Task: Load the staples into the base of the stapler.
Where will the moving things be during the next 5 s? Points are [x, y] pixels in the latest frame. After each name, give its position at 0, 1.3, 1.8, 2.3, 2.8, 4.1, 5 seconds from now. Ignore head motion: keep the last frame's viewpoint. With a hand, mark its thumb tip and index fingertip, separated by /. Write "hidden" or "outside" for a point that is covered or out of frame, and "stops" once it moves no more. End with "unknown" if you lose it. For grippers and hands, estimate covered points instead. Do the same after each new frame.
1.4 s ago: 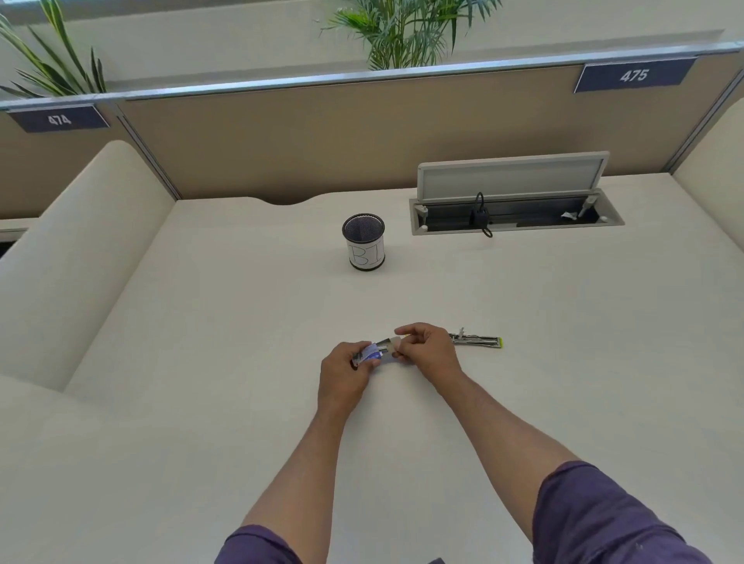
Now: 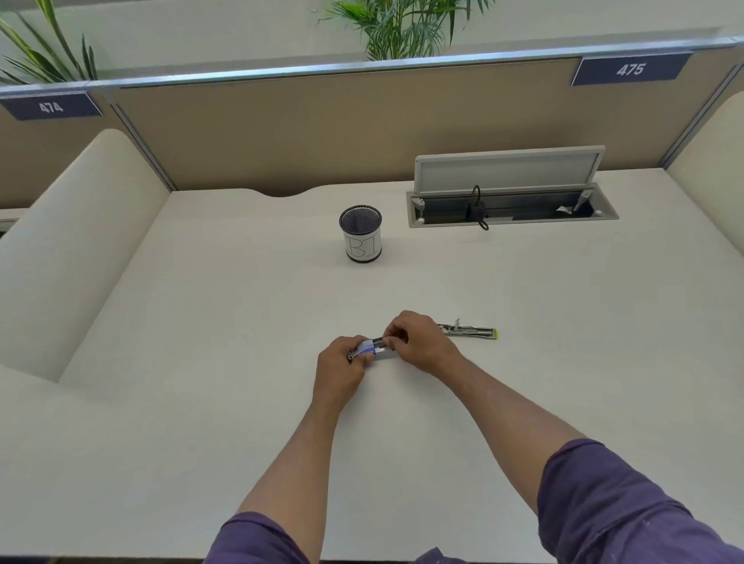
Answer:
right hand: [390, 340]/[388, 342] [393, 344]/[392, 343] [388, 341]/[384, 342] [382, 345]/[384, 345] [391, 344]/[387, 341] [390, 341]/[391, 348] [376, 347]/[389, 349]

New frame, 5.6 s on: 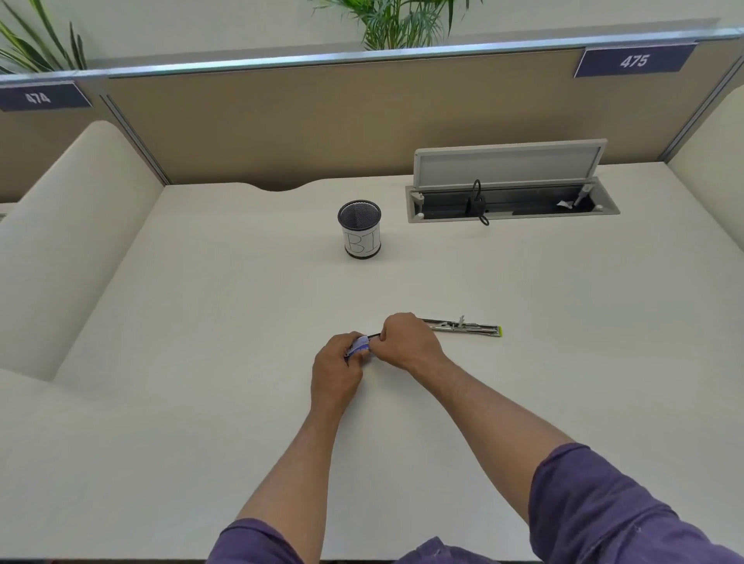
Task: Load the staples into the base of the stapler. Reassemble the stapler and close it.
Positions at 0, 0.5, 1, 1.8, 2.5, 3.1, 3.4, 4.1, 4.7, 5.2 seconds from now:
small blue and white staple box: [359, 345] [363, 338] [368, 338] [372, 341] [373, 341] [372, 344] [367, 340] [360, 342] [350, 341] [346, 356]
strip of staples: hidden [390, 310] [398, 326] hidden hidden hidden hidden hidden hidden [415, 344]
left hand: [357, 355]/[366, 340] [359, 344]/[361, 333] [360, 348]/[372, 323] [368, 348]/[377, 329] [371, 348]/[380, 328] [374, 349]/[373, 337] [367, 349]/[364, 328] [376, 352]/[358, 338] [355, 340]/[353, 343] [397, 334]/[395, 322]
right hand: [383, 345]/[395, 350] [397, 311]/[393, 317] [408, 325]/[405, 329] [391, 335]/[395, 344] [385, 335]/[388, 344] [394, 337]/[389, 342] [403, 348]/[389, 339] [395, 350]/[384, 344] [389, 352]/[392, 351] [418, 349]/[419, 344]

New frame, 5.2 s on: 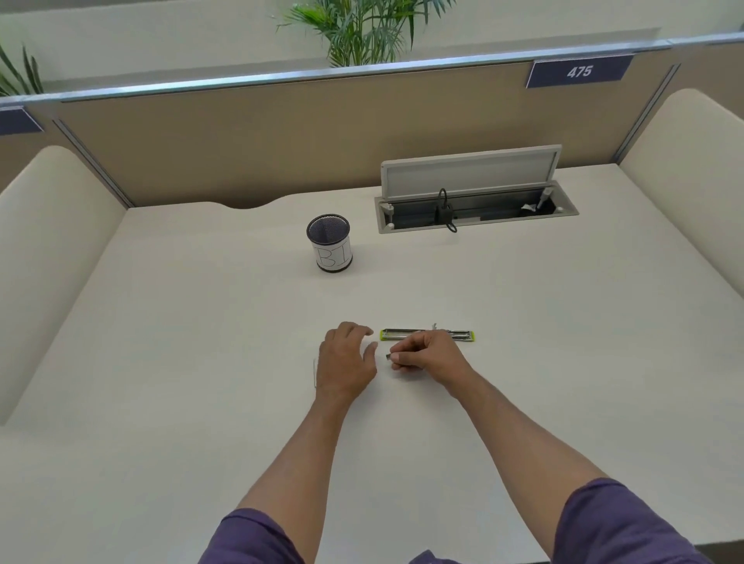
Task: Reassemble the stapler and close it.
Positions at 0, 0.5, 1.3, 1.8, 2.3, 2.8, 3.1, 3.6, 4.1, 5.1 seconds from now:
strip of staples: [389, 356] [443, 338] [443, 323] [434, 325] [432, 328] [427, 327] [428, 325] [419, 332] hidden hidden
left hand: [371, 347]/[369, 335] [424, 345]/[424, 316] [402, 350]/[434, 318] [397, 351]/[424, 325] [391, 351]/[422, 324] [386, 353]/[416, 326] [394, 350]/[412, 327] [394, 353]/[412, 331] [392, 352]/[411, 332] [379, 352]/[413, 327]
right hand: [392, 360]/[393, 355] [444, 344]/[447, 338] [447, 332]/[448, 325] [441, 330]/[436, 322] [437, 330]/[435, 326] [434, 329]/[430, 325] [434, 330]/[431, 324] [431, 336]/[426, 333] [428, 336]/[422, 335] [454, 319]/[447, 310]

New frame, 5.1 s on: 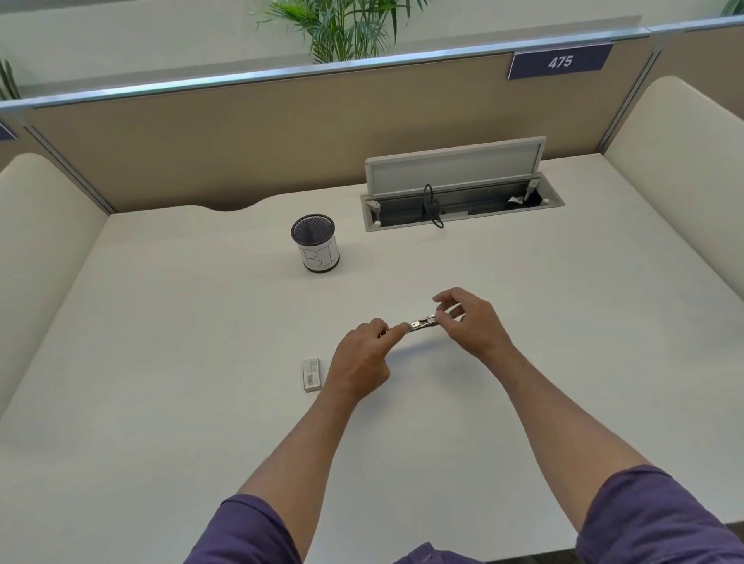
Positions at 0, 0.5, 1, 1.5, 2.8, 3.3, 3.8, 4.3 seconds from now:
metal stapler with green tips: [421, 323] [412, 331] [411, 341] [404, 351] [402, 361] [396, 355] stops
left hand: [368, 351]/[401, 325] [398, 345]/[393, 337] [413, 346]/[409, 327] [399, 354]/[409, 351] [396, 378]/[412, 373] [391, 365]/[400, 373] [390, 370]/[395, 370] [346, 352]/[343, 340]
right hand: [441, 316]/[434, 307] [437, 327]/[433, 318] [407, 326]/[412, 325] [391, 328]/[401, 345] [382, 335]/[411, 347] [390, 342]/[412, 351] [387, 345]/[407, 351] [442, 326]/[446, 323]

